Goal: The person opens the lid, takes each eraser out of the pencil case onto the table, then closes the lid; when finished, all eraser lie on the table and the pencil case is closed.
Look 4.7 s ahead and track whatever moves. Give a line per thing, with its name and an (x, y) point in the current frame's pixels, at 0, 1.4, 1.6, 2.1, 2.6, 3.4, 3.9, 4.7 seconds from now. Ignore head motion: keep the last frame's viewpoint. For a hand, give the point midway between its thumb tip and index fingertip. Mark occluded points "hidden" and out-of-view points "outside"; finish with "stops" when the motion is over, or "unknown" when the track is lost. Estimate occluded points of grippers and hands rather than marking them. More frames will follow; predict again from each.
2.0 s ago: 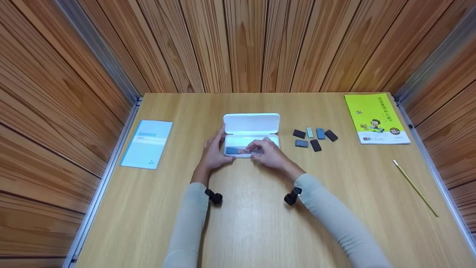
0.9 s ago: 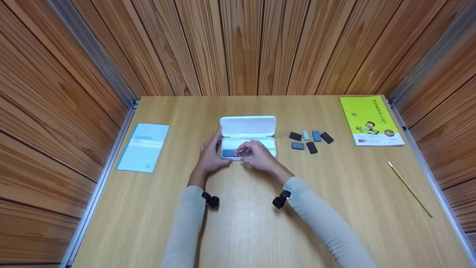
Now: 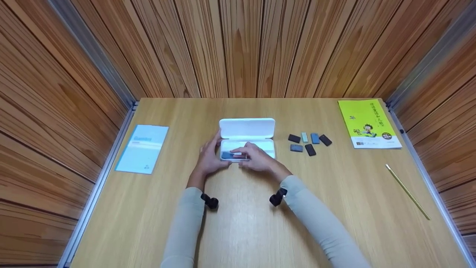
pink eraser: (239, 156) (241, 150) (243, 150) (255, 146) (276, 143) (309, 144) (320, 149) (322, 152)
right hand: (238, 158) (244, 151) (246, 149) (258, 147) (278, 142) (312, 142) (324, 148) (326, 150)

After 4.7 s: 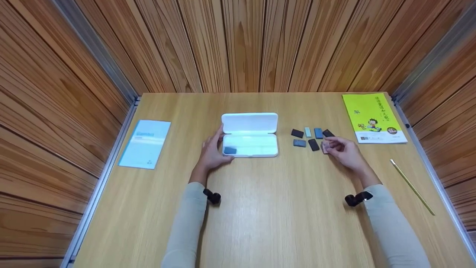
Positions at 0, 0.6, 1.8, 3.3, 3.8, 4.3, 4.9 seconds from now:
right hand: (329, 145) (329, 143) (303, 147) (251, 148) (242, 149) (238, 151) (236, 151)

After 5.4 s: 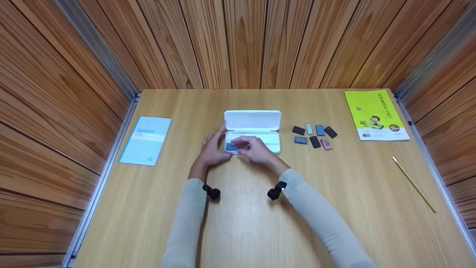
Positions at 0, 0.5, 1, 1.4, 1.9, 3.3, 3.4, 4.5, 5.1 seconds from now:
blue eraser: (232, 147) (233, 147) (232, 147) (233, 147) (233, 147) (237, 146) (236, 146) (249, 140) (286, 132)
right hand: (237, 147) (238, 147) (236, 148) (235, 149) (234, 149) (238, 148) (239, 148) (252, 140) (289, 131)

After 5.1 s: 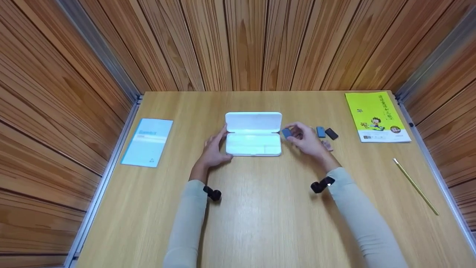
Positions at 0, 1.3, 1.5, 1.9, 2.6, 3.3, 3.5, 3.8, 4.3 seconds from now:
blue eraser: (287, 133) (340, 143) stops
right hand: (290, 133) (345, 142) (345, 143) (345, 143) (344, 142) (340, 140) (334, 140) (324, 141) (305, 138)

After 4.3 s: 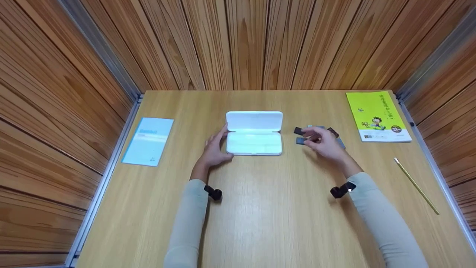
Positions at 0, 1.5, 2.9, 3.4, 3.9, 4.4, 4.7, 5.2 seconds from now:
right hand: (306, 137) (280, 118) (273, 133) (272, 140) (271, 145) (272, 148) stops

